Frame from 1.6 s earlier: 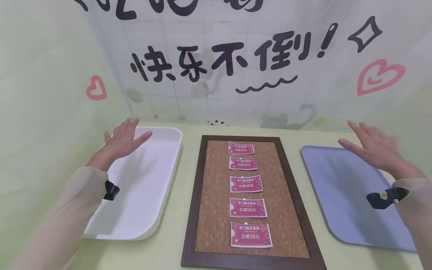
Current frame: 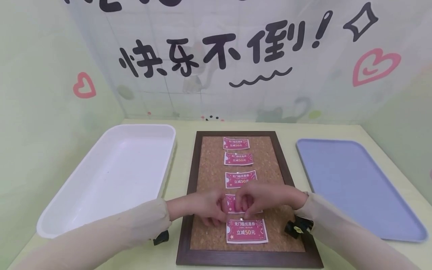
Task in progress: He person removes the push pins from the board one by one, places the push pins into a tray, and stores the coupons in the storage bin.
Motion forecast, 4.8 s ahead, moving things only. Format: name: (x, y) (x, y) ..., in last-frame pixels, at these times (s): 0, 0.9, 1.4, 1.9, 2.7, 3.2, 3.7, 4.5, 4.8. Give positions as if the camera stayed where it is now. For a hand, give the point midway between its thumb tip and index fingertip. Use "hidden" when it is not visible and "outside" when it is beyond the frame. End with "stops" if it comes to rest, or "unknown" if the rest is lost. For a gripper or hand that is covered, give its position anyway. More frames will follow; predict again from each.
pink coupon: (246, 230) (246, 230) (246, 230) (246, 230) (246, 230) (246, 230) (246, 229) (239, 227) (231, 213)
small metal push pin: (242, 219) (242, 219) (241, 220) (241, 220) (241, 219) (241, 219) (240, 217) (246, 206) (256, 197)
left hand: (228, 219) (229, 224) (229, 225) (230, 225) (229, 226) (229, 226) (228, 224) (225, 215) (217, 205)
right hand: (242, 216) (241, 222) (241, 221) (242, 222) (242, 221) (243, 220) (240, 218) (248, 205) (256, 198)

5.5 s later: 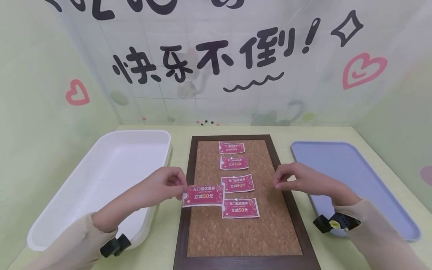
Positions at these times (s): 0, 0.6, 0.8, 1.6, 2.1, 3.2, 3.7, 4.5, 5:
pink coupon: (203, 196) (184, 183) (172, 180) (139, 166) (134, 164) (135, 177) (134, 182) (130, 184) (129, 184)
small metal push pin: (273, 188) (292, 181) (300, 178) (316, 174) (326, 170) (334, 171) (335, 174) stops
left hand: (184, 191) (164, 176) (155, 172) (121, 160) (118, 158) (124, 171) (124, 177) (119, 181) (117, 180)
right hand: (277, 188) (297, 182) (303, 180) (322, 175) (331, 171) (338, 172) (341, 175) stops

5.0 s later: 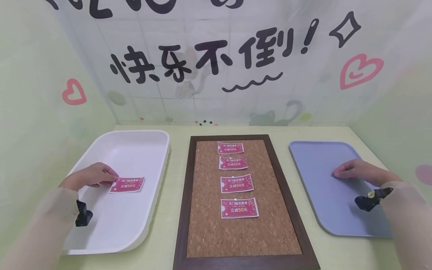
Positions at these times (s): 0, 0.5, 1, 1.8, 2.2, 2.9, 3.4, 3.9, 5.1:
left hand: (115, 181) (111, 177) (110, 175) (147, 160) (181, 170) (219, 195) (225, 200) stops
right hand: (337, 176) (339, 172) (339, 168) (300, 162) (276, 174) (246, 192) (237, 197) stops

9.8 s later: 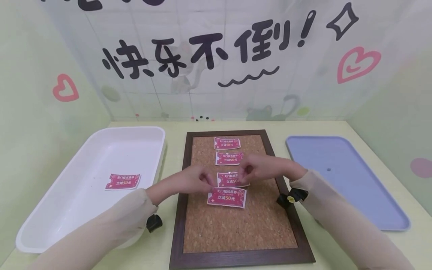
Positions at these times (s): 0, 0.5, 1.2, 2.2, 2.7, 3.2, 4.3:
pink coupon: (227, 197) (215, 188) (196, 176) (162, 161) (146, 156) (136, 154) (127, 159)
small metal push pin: (240, 182) (253, 175) (271, 168) (302, 158) (312, 156) (317, 156) (320, 160)
left hand: (213, 191) (201, 182) (181, 167) (147, 154) (131, 150) (121, 147) (114, 152)
right hand: (242, 183) (256, 175) (274, 167) (306, 159) (317, 156) (321, 156) (323, 159)

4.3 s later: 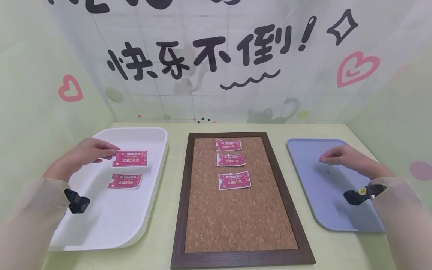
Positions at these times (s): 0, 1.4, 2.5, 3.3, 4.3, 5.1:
pink coupon: (130, 158) (127, 170) stops
small metal push pin: (321, 161) (320, 167) (319, 171) stops
left hand: (117, 152) (116, 163) (115, 163) (116, 150) (197, 162) (221, 172)
right hand: (323, 161) (324, 168) (323, 166) (299, 156) (250, 169) (232, 168)

